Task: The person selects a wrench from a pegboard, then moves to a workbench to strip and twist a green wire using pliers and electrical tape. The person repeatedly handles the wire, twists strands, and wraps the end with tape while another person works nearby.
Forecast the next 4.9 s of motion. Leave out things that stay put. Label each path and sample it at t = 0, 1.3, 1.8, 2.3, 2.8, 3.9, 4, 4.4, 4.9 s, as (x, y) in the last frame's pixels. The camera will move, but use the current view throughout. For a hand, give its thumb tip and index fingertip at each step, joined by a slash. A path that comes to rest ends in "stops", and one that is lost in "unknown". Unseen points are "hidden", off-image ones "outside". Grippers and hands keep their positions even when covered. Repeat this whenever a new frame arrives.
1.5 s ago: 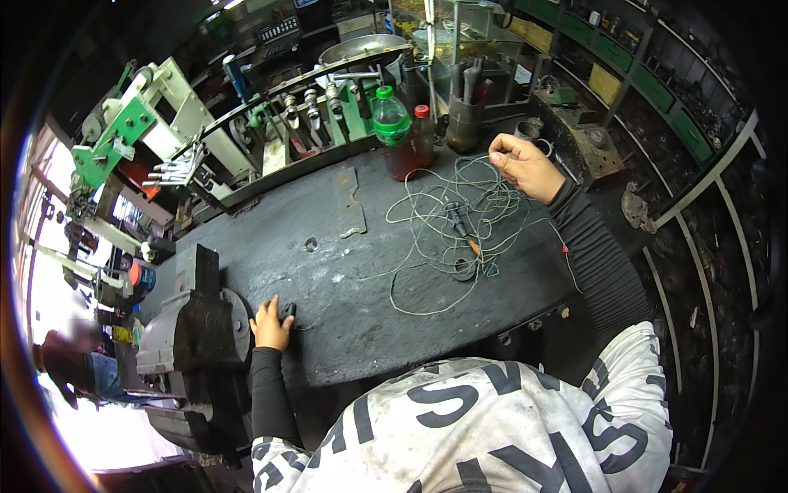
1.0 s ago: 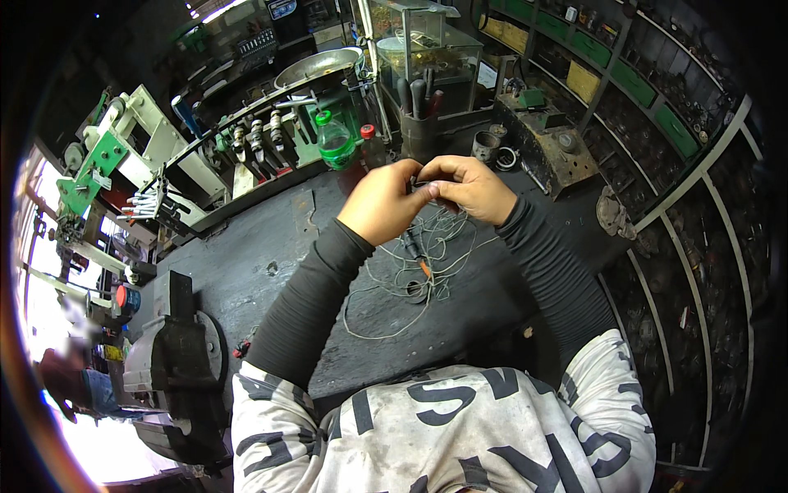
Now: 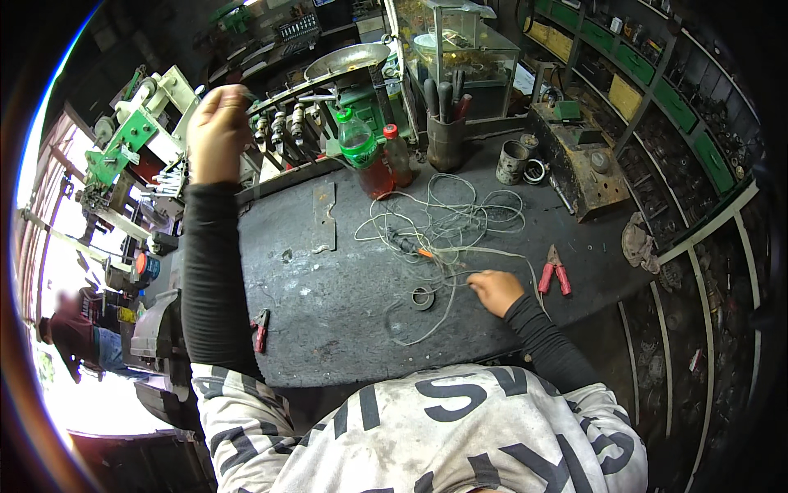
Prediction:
green wire: (351, 166) (438, 263) (445, 257) (438, 212) (386, 187) (321, 232) (332, 239) (418, 259) (486, 228)
black and orange test light probe: (406, 243) (424, 274) (428, 286) (417, 287) (414, 287) (506, 268) (514, 272) (511, 267) (508, 261)
tangled grey wire: (449, 228) (454, 239) (466, 235) (446, 245) (432, 242) (478, 276) (480, 277) (473, 273) (494, 271)
left hand: (235, 88)/(246, 95) (394, 267)/(410, 250) (436, 247)/(443, 239) (413, 167)/(430, 159) (284, 130)/(286, 130) (177, 247)/(182, 251) (192, 249)/(196, 253) (273, 232)/(273, 210) (472, 225)/(461, 226)
right hand: (475, 285)/(471, 282) (460, 293)/(460, 282) (459, 349)/(443, 322) (465, 236)/(458, 206) (469, 211)/(461, 215) (468, 231)/(460, 223) (472, 238)/(466, 235) (448, 251)/(441, 247) (511, 218)/(511, 211)

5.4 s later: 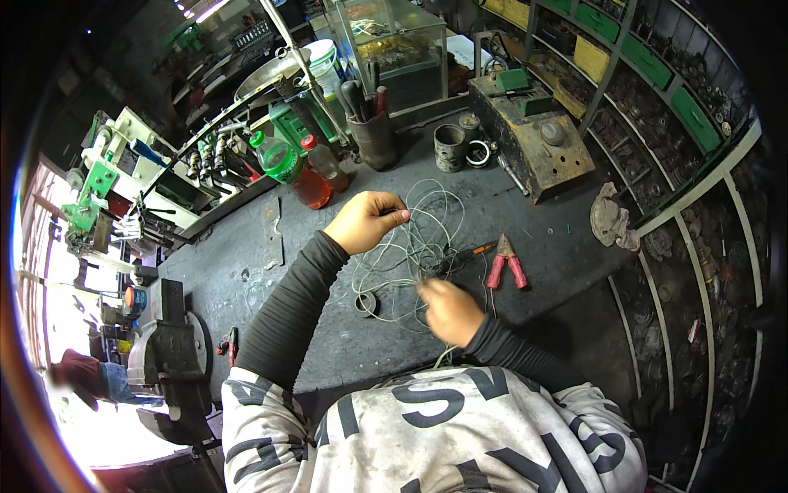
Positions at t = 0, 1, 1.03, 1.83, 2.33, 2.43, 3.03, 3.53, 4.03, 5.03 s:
green wire: (410, 240) (376, 161) (376, 163) (263, 344) (244, 362) (251, 373) (260, 421) (269, 462) (254, 463) (250, 443)
black and orange test light probe: (453, 260) (424, 233) (421, 229) (297, 289) (299, 366) (307, 380) (306, 468) (283, 462) (289, 486) (280, 456)
tangled grey wire: (412, 253) (416, 271) stops
left hand: (407, 216)/(402, 219) (336, 134)/(340, 146) (321, 129)/(326, 142) (222, 300)/(217, 292) (228, 342)/(241, 341) (244, 357)/(257, 363) (249, 456)/(264, 460) (236, 456)/(235, 453) (251, 473)/(267, 455) (246, 440)/(241, 426)
right hand: (429, 307)/(418, 290) (457, 239)/(456, 221) (458, 231)/(455, 214) (319, 317)/(316, 325) (321, 364)/(308, 360) (326, 373)/(312, 367) (283, 404)/(284, 403) (303, 461)/(296, 461) (249, 458)/(244, 451) (287, 462)/(283, 455)

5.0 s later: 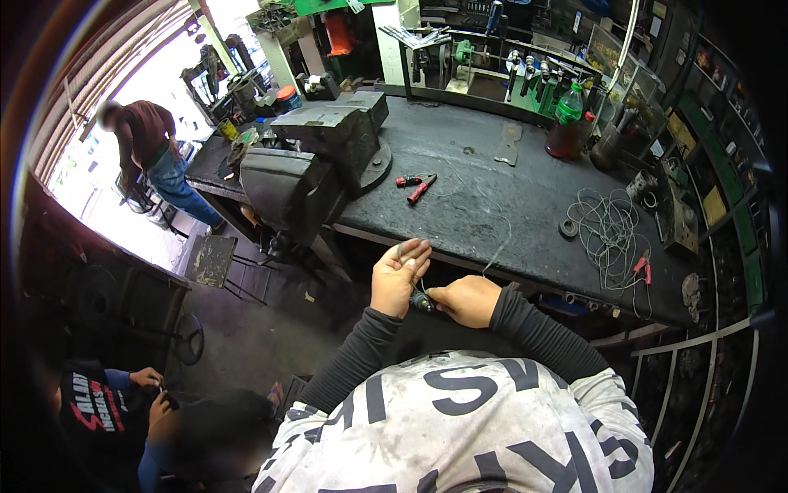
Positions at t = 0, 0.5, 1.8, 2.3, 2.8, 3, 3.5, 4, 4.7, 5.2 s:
green wire: (412, 265) (435, 280) (386, 261) (387, 260) (359, 260) (374, 255) (399, 295) (383, 274) (249, 285) (194, 308)
black and orange test light probe: (422, 302) (426, 335) (393, 328) (396, 309) (378, 308) (384, 302) (378, 308) (373, 314) (268, 309) (223, 333)
left hand: (414, 258)/(419, 242) (438, 283)/(451, 281) (381, 274)/(399, 268) (394, 269)/(401, 249) (361, 261)/(380, 243) (381, 262)/(386, 244) (400, 298)/(404, 317) (353, 278)/(371, 306) (202, 293)/(217, 310) (161, 311)/(174, 323)
right hand: (442, 307)/(437, 300) (442, 262)/(440, 255) (406, 263)/(401, 260) (404, 295)/(403, 289) (393, 284)/(386, 278) (391, 304)/(389, 296) (412, 287)/(413, 281) (473, 251)/(472, 241) (421, 236)/(417, 234) (445, 208)/(444, 209)

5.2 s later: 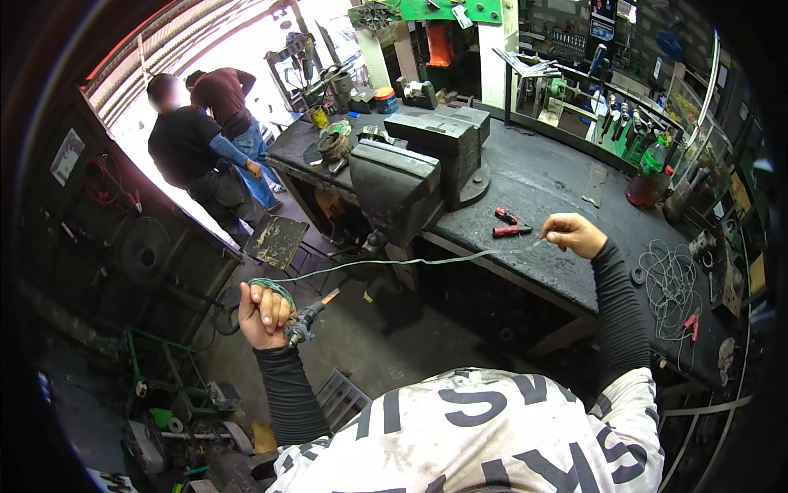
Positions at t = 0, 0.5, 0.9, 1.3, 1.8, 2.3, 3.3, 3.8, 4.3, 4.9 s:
green wire: (286, 286) (271, 280) (284, 276) (338, 292) (400, 311) (408, 316) (388, 329) (410, 357) (482, 360) (481, 353)
black and orange test light probe: (309, 317) (302, 309) (312, 310) (343, 332) (379, 357) (384, 363) (414, 377) (446, 373) (447, 389) (517, 390)
red alligator clips: (508, 224) (525, 264) (528, 356) (479, 357) (450, 356) (450, 356) (450, 356) (450, 356) hidden hidden
left hand: (239, 280)/(255, 296) (233, 272)/(253, 289) (250, 267)/(269, 284) (300, 278)/(320, 298) (369, 292)/(390, 322) (383, 300)/(397, 332) (353, 336)/(381, 343) (410, 351)/(417, 339) (486, 361)/(488, 355) (480, 363)/(503, 357)
right hand: (548, 237)/(547, 238) (624, 186)/(613, 189) (589, 175)/(583, 182) (493, 314)/(489, 322) (459, 330)/(457, 334) (461, 332)/(455, 339) (459, 346)/(459, 350) (500, 381)/(502, 376) (516, 373)/(508, 370) (479, 342)/(481, 345)

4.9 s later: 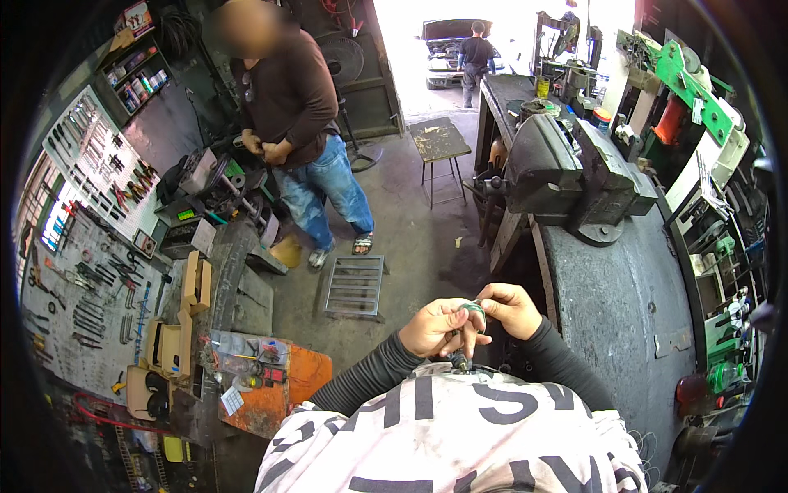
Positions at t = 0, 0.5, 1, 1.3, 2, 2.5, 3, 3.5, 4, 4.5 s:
green wire: (472, 308) (442, 280) (473, 309) (476, 322) (446, 266) (464, 279) (460, 266) (431, 261) (468, 267) (452, 309)
black and orange test light probe: (458, 357) (454, 324) (445, 342) (440, 353) (458, 303) (456, 312) (464, 300) (441, 293) (466, 305) hidden
red alligator clips: hidden hidden hidden hidden hidden hidden (497, 330) (482, 342) hidden hidden
left hand: (463, 306)/(479, 326) (444, 272)/(459, 271) (475, 304)/(475, 323) (486, 330)/(479, 342) (457, 272)/(466, 270) (472, 288)/(478, 290) (464, 274)/(477, 273) (419, 250)/(434, 243) (472, 271)/(485, 269) (464, 314)/(466, 320)
right hand: (480, 304)/(479, 308) (473, 329)/(470, 322) (483, 330)/(481, 322) (494, 316)/(489, 310) (474, 327)/(468, 321) (491, 322)/(487, 315) (492, 304)/(489, 298) (506, 297)/(501, 292) (480, 314)/(477, 307) (459, 310)/(457, 301)

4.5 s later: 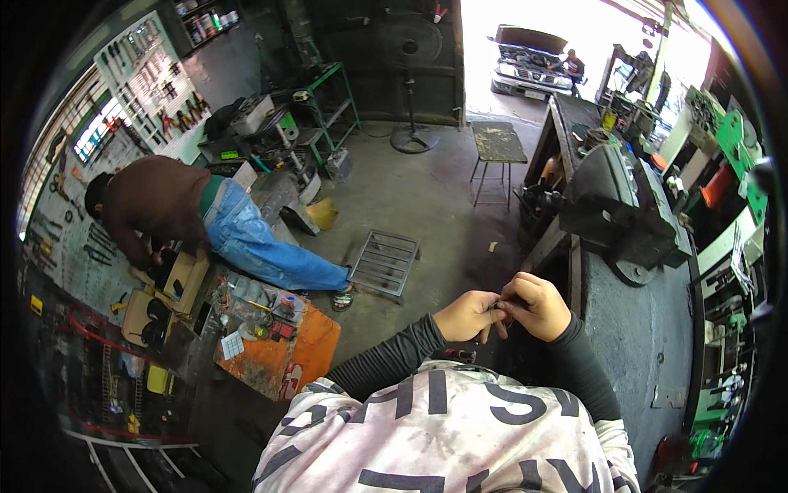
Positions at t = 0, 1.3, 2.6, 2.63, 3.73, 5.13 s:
green wire: (497, 304) (314, 292) (347, 278) (352, 277) (474, 317) (485, 291)
black and orange test light probe: hidden hidden (347, 317) (351, 316) (452, 331) hidden
red alligator clips: hidden (334, 346) (378, 354) (379, 353) hidden hidden
left hand: (506, 313)/(505, 319) (329, 305)/(324, 302) (351, 282)/(364, 274) (357, 282)/(370, 274) (490, 293)/(481, 334) (483, 293)/(480, 301)
right hand: (506, 307)/(506, 297) (337, 328)/(332, 319) (371, 325)/(366, 312) (375, 326)/(370, 313) (478, 333)/(479, 323) (481, 299)/(489, 282)

